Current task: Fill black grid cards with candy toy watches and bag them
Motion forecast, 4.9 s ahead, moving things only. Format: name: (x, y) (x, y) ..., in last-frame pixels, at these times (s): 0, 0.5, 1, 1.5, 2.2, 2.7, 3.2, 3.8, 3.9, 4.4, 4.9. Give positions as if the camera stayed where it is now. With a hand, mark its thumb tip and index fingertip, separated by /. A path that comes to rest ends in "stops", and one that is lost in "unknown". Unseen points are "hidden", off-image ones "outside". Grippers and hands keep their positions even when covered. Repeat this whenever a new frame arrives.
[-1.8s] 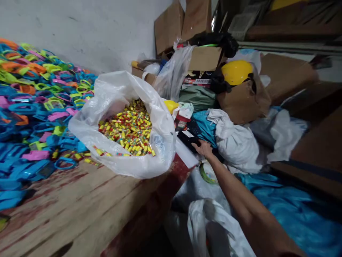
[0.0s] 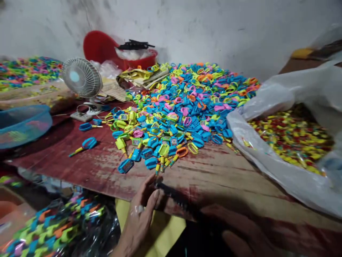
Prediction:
black grid card: (179, 202) (211, 202) (196, 193) (193, 191) (199, 185) (191, 197) (182, 195) (175, 196) (175, 198) (175, 204) (181, 199)
orange toy watch: (182, 152) (182, 152) (180, 151) (201, 167) (189, 167) (223, 166) (220, 169) (181, 163) (177, 164) (165, 164) (166, 167)
left hand: (158, 187)/(156, 173) (193, 230)/(192, 191) (195, 215)/(189, 183) (187, 209)/(177, 183) (189, 200)/(184, 182) (173, 180)/(186, 176) (166, 175)/(171, 169) (166, 184)/(159, 173) (167, 184)/(160, 173) (166, 184)/(160, 174) (166, 176)/(168, 173)

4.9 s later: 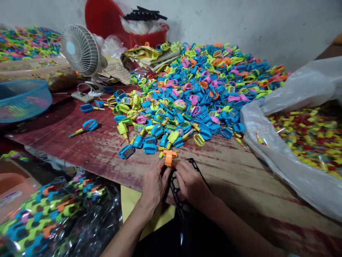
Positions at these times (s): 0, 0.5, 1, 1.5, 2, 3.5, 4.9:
black grid card: (183, 191) (181, 190) (188, 190) (189, 189) (184, 198) (179, 193) (194, 208)
blue toy watch: (205, 133) (205, 133) (205, 133) (204, 144) (189, 164) (181, 162) (178, 161)
lime green toy watch: (173, 137) (173, 137) (173, 137) (173, 137) (173, 137) (173, 137) (196, 158)
left hand: (168, 167)/(171, 163) (168, 168)/(173, 169) (169, 167)/(171, 168) (170, 169)/(170, 167) (171, 170)/(174, 167) (172, 168)/(175, 173) (179, 167)/(176, 167)
right hand: (179, 171)/(169, 167) (181, 168)/(171, 169) (188, 150)/(179, 146) (202, 149)/(199, 148) (178, 166)/(178, 163) (179, 167)/(173, 164) (186, 162)/(183, 159)

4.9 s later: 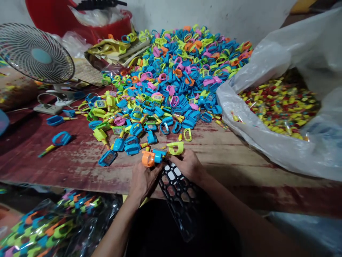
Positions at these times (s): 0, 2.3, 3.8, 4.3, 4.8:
black grid card: (180, 196) (179, 203) (171, 194) (175, 196) (173, 196)
blue toy watch: (158, 156) (154, 161) (155, 161) stops
lime green toy watch: (175, 148) (164, 157) (164, 158) (164, 157) (166, 159)
blue toy watch: (166, 126) (185, 148) (173, 154) (173, 153) (175, 156)
left hand: (162, 161)/(160, 161) (158, 165)/(159, 164) (153, 169)/(156, 167) (153, 167)/(158, 166) (157, 170)/(158, 165)
right hand: (168, 154)/(166, 152) (175, 154)/(174, 157) (174, 161)/(169, 158) (173, 162)/(169, 158) (193, 134)/(195, 132)

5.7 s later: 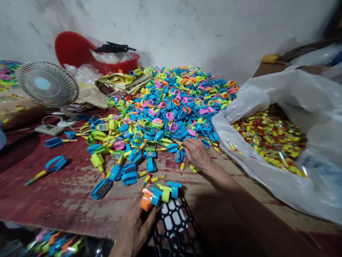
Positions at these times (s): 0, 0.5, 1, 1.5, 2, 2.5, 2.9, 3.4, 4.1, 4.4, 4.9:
black grid card: (176, 227) (171, 233) (179, 249) (179, 248) (176, 250) outside stops
lime green toy watch: (174, 128) (165, 139) (198, 169) (194, 165) (197, 167) outside outside outside outside (175, 255) (181, 242)
left hand: (156, 206)/(156, 197) (152, 211)/(152, 197) (125, 209)/(129, 191) (144, 216)/(144, 200) (149, 212)/(150, 201) unknown
right hand: (186, 146)/(182, 148) (170, 139)/(170, 139) (203, 172)/(199, 174) (197, 163)/(198, 166) (197, 181)/(200, 184) outside outside outside outside/(168, 235) (172, 252)/(174, 234) (191, 249)/(186, 243)

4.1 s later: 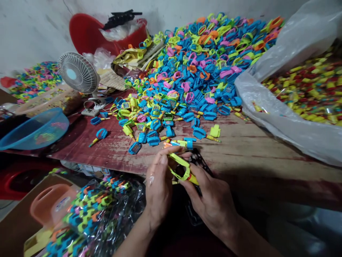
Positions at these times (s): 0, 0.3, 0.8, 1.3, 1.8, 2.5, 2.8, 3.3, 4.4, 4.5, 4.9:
lime green toy watch: (180, 168) (187, 166) (192, 160) (201, 161) (206, 160) (230, 155) (228, 158) (229, 159) (236, 161) (237, 156) (226, 156)
left hand: (166, 156)/(178, 150) (175, 158)/(183, 153) (179, 157)/(186, 145) (189, 160)/(194, 146) (206, 170)/(216, 157) (212, 158)/(207, 166) (215, 159)/(209, 166) (214, 159)/(207, 168) (220, 162)/(216, 167) (216, 162)/(221, 162) (217, 162)/(225, 158)
right hand: (184, 176)/(184, 164) (187, 172)/(189, 166) (201, 171)/(197, 167) (202, 172)/(195, 167) (211, 171)/(202, 173) (219, 163)/(215, 167) (221, 164)/(215, 169) (222, 165)/(218, 171) (232, 171)/(219, 163) (241, 171)/(233, 149) (220, 166)/(222, 174)

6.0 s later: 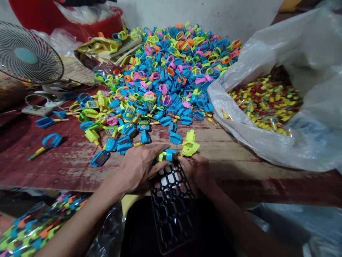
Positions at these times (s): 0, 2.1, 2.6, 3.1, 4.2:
black grid card: (173, 203) (165, 199) (165, 199) (165, 199) (166, 207)
lime green toy watch: (190, 148) (177, 151) stops
lime green toy watch: (92, 135) (96, 131) (118, 181) (175, 185) (159, 167)
left hand: (168, 161)/(170, 144) (96, 133)/(91, 138) (121, 192)/(123, 183) (137, 189)/(136, 168) (152, 189)/(145, 151)
right hand: (181, 155)/(182, 159) (182, 158)/(183, 160) (191, 160)/(188, 153) (167, 196)/(163, 194) (154, 176)/(153, 181)

